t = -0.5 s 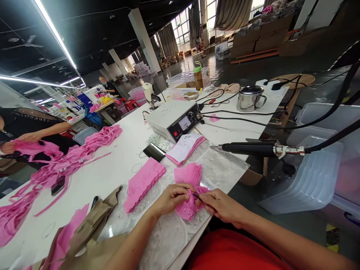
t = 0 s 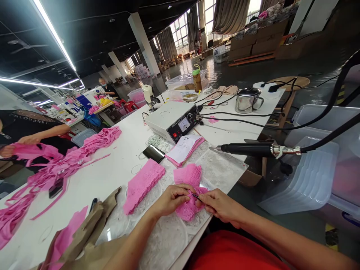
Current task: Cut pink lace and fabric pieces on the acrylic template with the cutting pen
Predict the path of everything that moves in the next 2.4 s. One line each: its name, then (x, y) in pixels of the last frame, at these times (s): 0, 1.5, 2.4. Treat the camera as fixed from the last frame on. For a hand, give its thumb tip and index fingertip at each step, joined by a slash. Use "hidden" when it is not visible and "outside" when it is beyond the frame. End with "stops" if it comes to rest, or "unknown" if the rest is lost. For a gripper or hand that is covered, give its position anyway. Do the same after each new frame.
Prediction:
red thread snips: (199, 198) (196, 171) (179, 160)
bundle of pink lace and fabric: (188, 192) (194, 194) (176, 188)
left hand: (192, 197)/(194, 203) (195, 198)/(192, 207) (157, 198)/(161, 201)
right hand: (195, 193)/(198, 209) (197, 174)/(190, 174) (169, 168)/(180, 166)

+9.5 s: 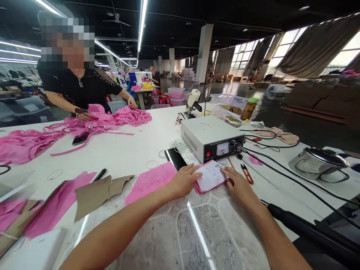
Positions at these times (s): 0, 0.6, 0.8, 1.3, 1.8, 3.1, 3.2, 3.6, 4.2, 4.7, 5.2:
white paper pattern: (211, 175) (217, 172) (217, 174) (176, 172) (94, 190) (85, 224) (85, 227) (77, 229) (66, 230) (106, 203) (109, 196)
brown cardboard pattern: (100, 193) (100, 193) (100, 193) (92, 200) (33, 199) outside hidden hidden hidden hidden hidden
left hand: (195, 182)/(201, 175) (197, 172)/(199, 173) (192, 178)/(194, 177) (122, 203)/(125, 187) outside/(3, 205) unknown
right hand: (228, 179)/(220, 169) (234, 176)/(230, 166) (221, 185)/(217, 188) (175, 197)/(177, 199) (120, 191)/(107, 193) (113, 223)/(110, 212) (117, 223)/(114, 211) (110, 220)/(109, 210) (109, 212)/(106, 205) (105, 219)/(110, 202) (154, 185)/(148, 185)

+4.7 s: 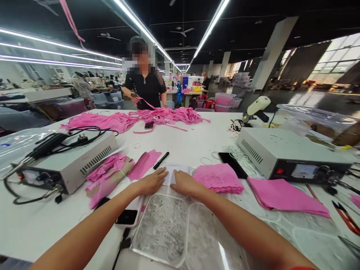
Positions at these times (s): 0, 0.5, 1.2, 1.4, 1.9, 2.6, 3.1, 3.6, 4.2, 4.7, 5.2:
pink lace piece: hidden hidden (218, 174) (218, 174) (219, 172) (220, 171) (210, 220) (204, 225) (205, 224) (207, 228) (201, 224)
left hand: (163, 180)/(169, 173) (166, 170)/(171, 167) (204, 180)/(206, 184) (208, 182)/(209, 184) (207, 176)/(207, 183) (203, 174)/(206, 172) (183, 225)/(191, 222) (182, 261)/(195, 252) (180, 265)/(191, 255) (192, 255)/(212, 253) (207, 267)/(229, 260)
right hand: (173, 185)/(174, 175) (221, 174)/(213, 173) (239, 181)/(233, 183) (239, 181)/(235, 184) (241, 177)/(236, 180) (246, 178)/(240, 179) (245, 237)/(236, 240) (211, 246)/(210, 252) (195, 238)/(195, 244) (253, 261)/outside (236, 251)/(236, 257)

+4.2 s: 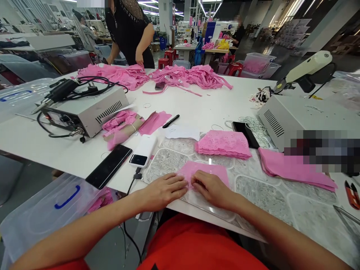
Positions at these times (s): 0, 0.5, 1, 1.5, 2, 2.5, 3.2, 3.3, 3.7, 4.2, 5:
pink lace piece: (204, 175) (203, 177) (198, 175) (198, 174) (200, 177) (202, 177) (199, 178) (199, 177) (194, 178) stops
left hand: (178, 195)/(188, 191) (189, 191)/(206, 192) (200, 200)/(219, 199) (203, 199)/(220, 197) (197, 195)/(217, 197) (186, 186)/(199, 182) (185, 183)/(200, 180) (185, 183)/(200, 180) (195, 158)/(200, 157) (200, 148)/(204, 145) (211, 146)/(209, 143)
right hand: (194, 182)/(193, 185) (241, 201)/(239, 207) (227, 194)/(226, 198) (227, 195)/(227, 199) (272, 239)/(281, 250) (245, 208)/(231, 199) unknown

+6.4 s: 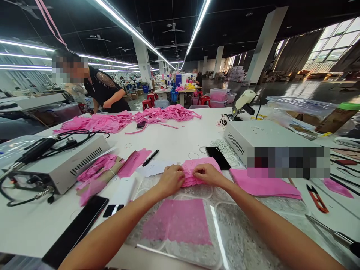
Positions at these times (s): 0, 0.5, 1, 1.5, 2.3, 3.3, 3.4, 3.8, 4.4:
pink lace piece: (200, 167) (200, 167) (197, 169) (209, 160) (268, 225) stops
plain pink fabric piece: hidden hidden hidden hidden hidden (266, 177) (267, 177) (265, 177) (261, 205)
left hand: (183, 178)/(185, 181) (184, 173)/(187, 175) (180, 171)/(181, 170) (213, 165)/(207, 166) (243, 237)/(238, 239) (246, 180)/(244, 184) (247, 180)/(244, 184) (251, 178)/(246, 181) (244, 203)/(240, 205)
right hand: (197, 175)/(195, 179) (194, 175)/(190, 173) (200, 163)/(197, 163) (217, 148)/(216, 148) (307, 242)/(318, 259) (276, 187)/(268, 185) (274, 188)/(266, 185) (269, 185)/(263, 181) (289, 224)/(277, 224)

